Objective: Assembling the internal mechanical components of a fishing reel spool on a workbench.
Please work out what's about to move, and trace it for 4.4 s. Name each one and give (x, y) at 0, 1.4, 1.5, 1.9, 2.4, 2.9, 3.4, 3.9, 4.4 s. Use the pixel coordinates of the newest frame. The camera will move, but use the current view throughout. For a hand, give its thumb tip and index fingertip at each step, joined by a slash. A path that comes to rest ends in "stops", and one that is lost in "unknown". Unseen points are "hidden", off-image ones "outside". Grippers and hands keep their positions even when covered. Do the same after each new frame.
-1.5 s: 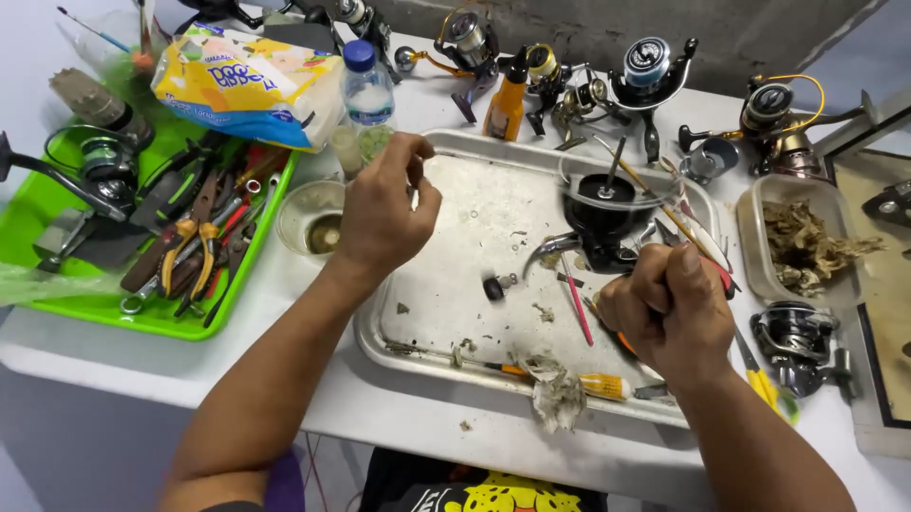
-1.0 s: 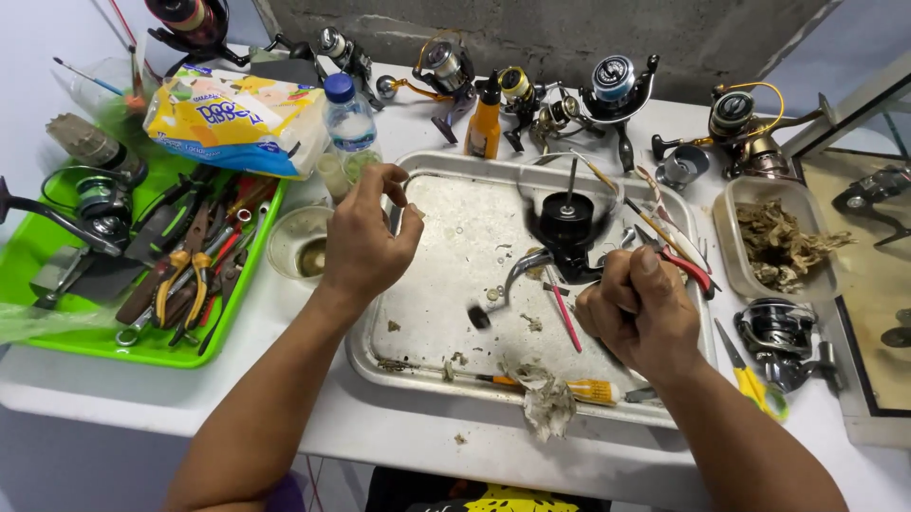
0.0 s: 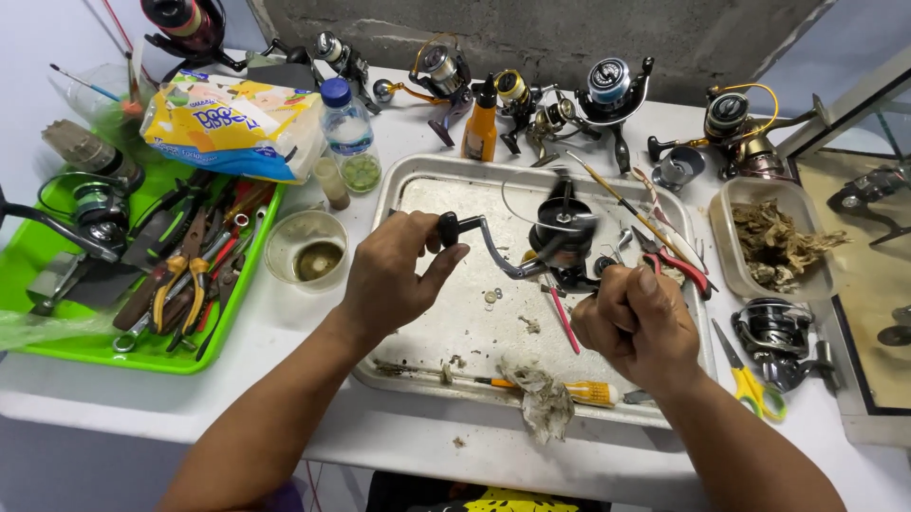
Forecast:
left hand: (462, 248)/(447, 232) (488, 330)/(486, 321) (505, 362)/(509, 349) (500, 373)/(511, 355) (461, 243)/(458, 239) (501, 371)/(500, 349) (406, 205)/(403, 200) (408, 207)/(408, 192) (495, 347)/(499, 289)
right hand: (650, 268)/(628, 328) (632, 279)/(619, 337) (622, 278)/(613, 334) (616, 282)/(607, 338) (610, 276)/(598, 331) (625, 270)/(608, 325) (646, 262)/(624, 326) (656, 270)/(637, 319) (644, 265)/(622, 324)

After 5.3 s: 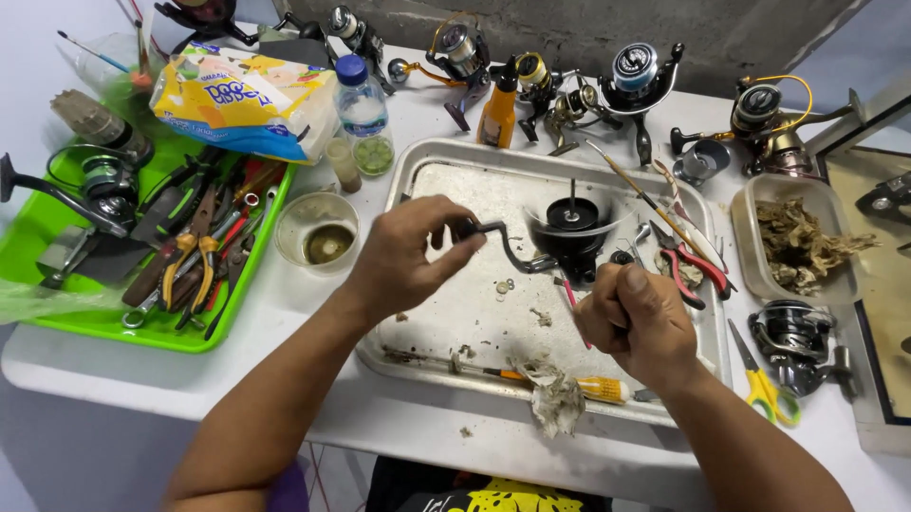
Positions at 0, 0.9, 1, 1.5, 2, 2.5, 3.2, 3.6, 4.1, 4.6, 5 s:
left hand: (483, 238)/(478, 227) (430, 212)/(428, 202) (434, 200)/(420, 175) (417, 186)/(403, 160) (422, 188)/(410, 166) (495, 326)/(490, 260) (482, 264)/(475, 254) (496, 297)/(491, 293) (518, 315)/(514, 304) (477, 229)/(478, 250) (479, 244)/(486, 270)
right hand: (638, 267)/(622, 326) (650, 267)/(632, 326) (664, 263)/(644, 323) (673, 263)/(648, 325) (669, 269)/(646, 332) (662, 267)/(640, 329) (657, 272)/(635, 331) (668, 256)/(641, 316) (641, 258)/(624, 315) (634, 284)/(619, 342) (627, 280)/(613, 335)

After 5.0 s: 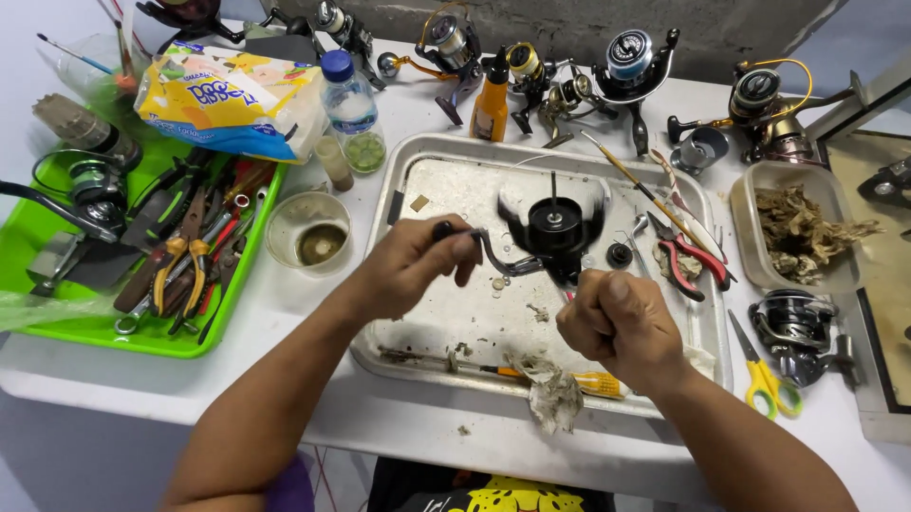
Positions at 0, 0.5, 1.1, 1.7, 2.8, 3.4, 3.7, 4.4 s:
black spinning fishing reel without spool: (555, 238) (577, 225) (563, 232) (564, 233) (547, 243) (556, 237) (561, 238) (547, 237)
left hand: (470, 241)/(479, 268) (511, 335)/(515, 335) (519, 359)/(519, 346) (467, 226)/(460, 218) (456, 228)/(455, 236) (505, 339)/(515, 336) (496, 361)/(513, 350) (500, 349)/(502, 340)
right hand: (621, 275)/(608, 330) (647, 261)/(624, 321) (645, 259)/(624, 317) (641, 263)/(622, 323) (631, 270)/(607, 329) (630, 261)/(611, 318) (642, 265)/(617, 323) (622, 263)/(607, 321)

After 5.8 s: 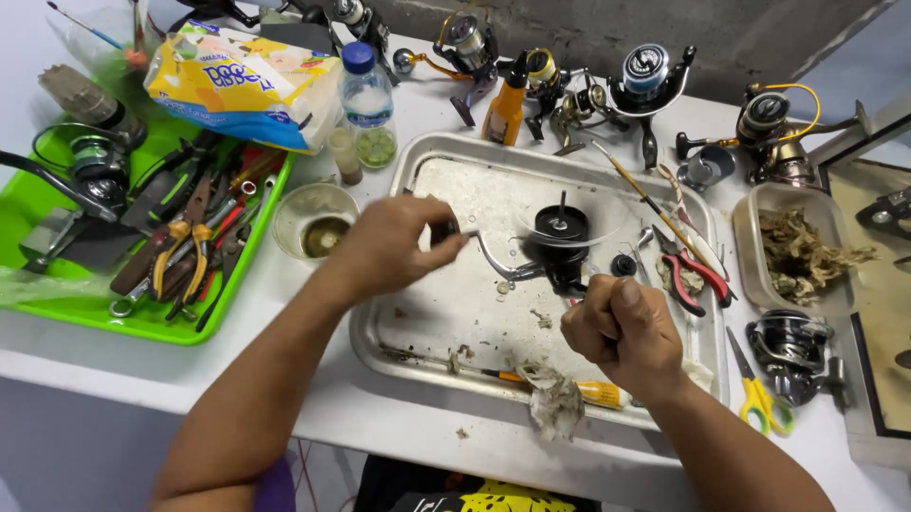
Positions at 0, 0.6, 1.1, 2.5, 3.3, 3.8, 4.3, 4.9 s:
left hand: (462, 240)/(452, 236) (467, 231)/(459, 226) (500, 333)/(516, 312) (490, 337)/(490, 331) (495, 293)/(494, 291) (496, 347)/(498, 339) (486, 301)/(488, 286) (413, 175)/(397, 140)
right hand: (633, 280)/(613, 338) (638, 277)/(617, 334) (640, 283)/(619, 338) (650, 281)/(625, 340) (644, 277)/(622, 334) (650, 276)/(627, 334) (655, 277)/(631, 336) (657, 273)/(635, 337)

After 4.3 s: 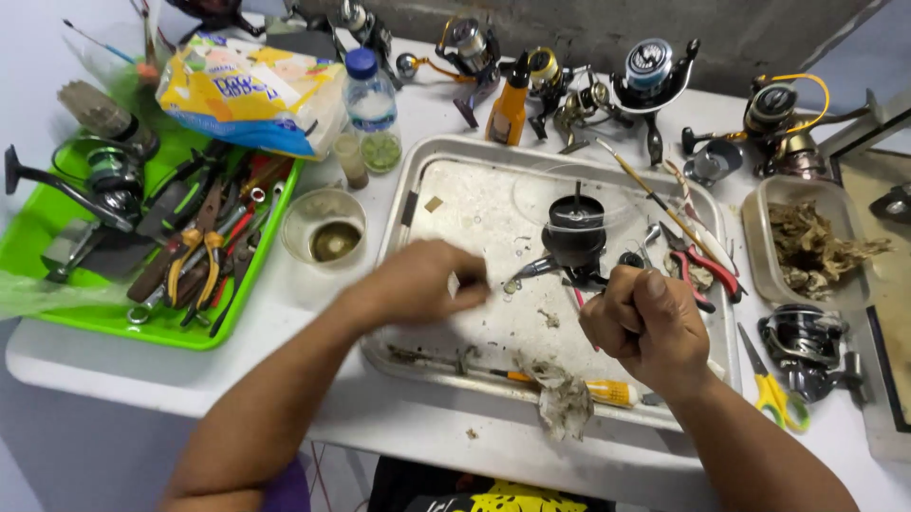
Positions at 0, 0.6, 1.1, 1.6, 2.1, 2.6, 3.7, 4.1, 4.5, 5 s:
black spinning fishing reel without spool: (575, 236) (569, 241) (564, 248) (574, 243) (578, 235) (571, 239) (508, 295) (497, 272) (418, 218) (472, 241)
left hand: (490, 299)/(492, 284) (414, 175)/(397, 141) (419, 179)/(405, 153) (418, 177)/(417, 185) (524, 341)/(492, 296) (495, 271)/(463, 246) (515, 363)/(525, 235) (513, 336)/(497, 221) (363, 201)/(431, 147) (467, 235)/(484, 198)
right hand: (657, 271)/(636, 331) (660, 266)/(640, 331) (663, 277)/(642, 339) (670, 276)/(644, 339) (661, 265)/(640, 325) (655, 266)/(636, 328) (617, 292)/(575, 312) (576, 250)/(564, 233) (560, 247)/(574, 236) (539, 268)/(540, 243)

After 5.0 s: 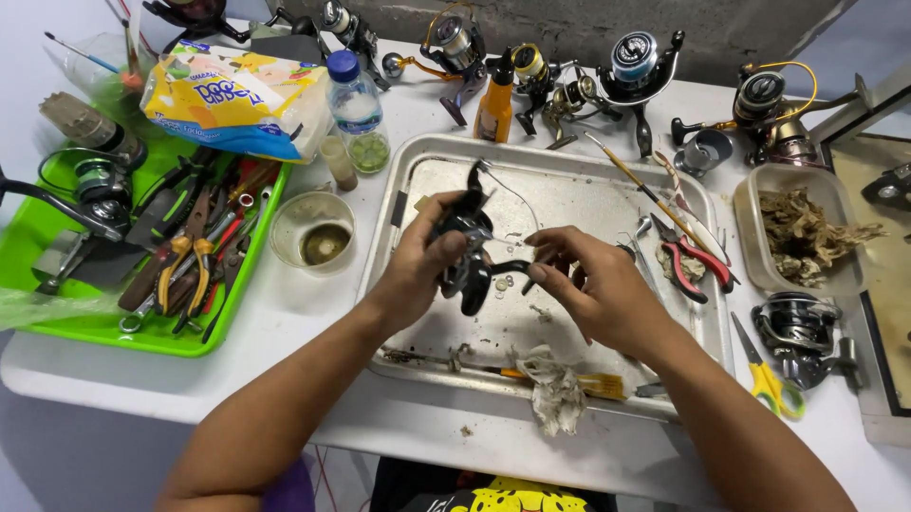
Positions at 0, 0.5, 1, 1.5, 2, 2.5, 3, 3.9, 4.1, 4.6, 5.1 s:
black spinning fishing reel without spool: (464, 242) (435, 207) (436, 207) (441, 208) (425, 197) (428, 208) (463, 254) (497, 283) (494, 280) (488, 271) (483, 294)
small metal washer: (501, 284) (501, 284) (501, 284) (501, 284) (503, 289) (510, 293) (562, 268) (559, 271) (556, 267) (557, 256) (551, 283)
left hand: (458, 236)/(475, 198) (465, 218)/(428, 174) (453, 191)/(423, 168) (480, 216)/(438, 177) (435, 216)/(426, 156) (444, 222)/(440, 163) (479, 270)/(487, 210) (515, 318)/(535, 269) (513, 312)/(531, 265) (506, 285)/(520, 264) (495, 313)/(515, 257)
right hand: (532, 266)/(532, 241) (541, 257)/(542, 243) (522, 288)/(517, 277) (512, 289)/(512, 279) (510, 296)/(511, 284) (515, 298)/(512, 284) (579, 273)/(568, 261) (571, 284)/(569, 274) (562, 285)/(556, 270) (570, 292)/(557, 256) (550, 304)/(556, 284)

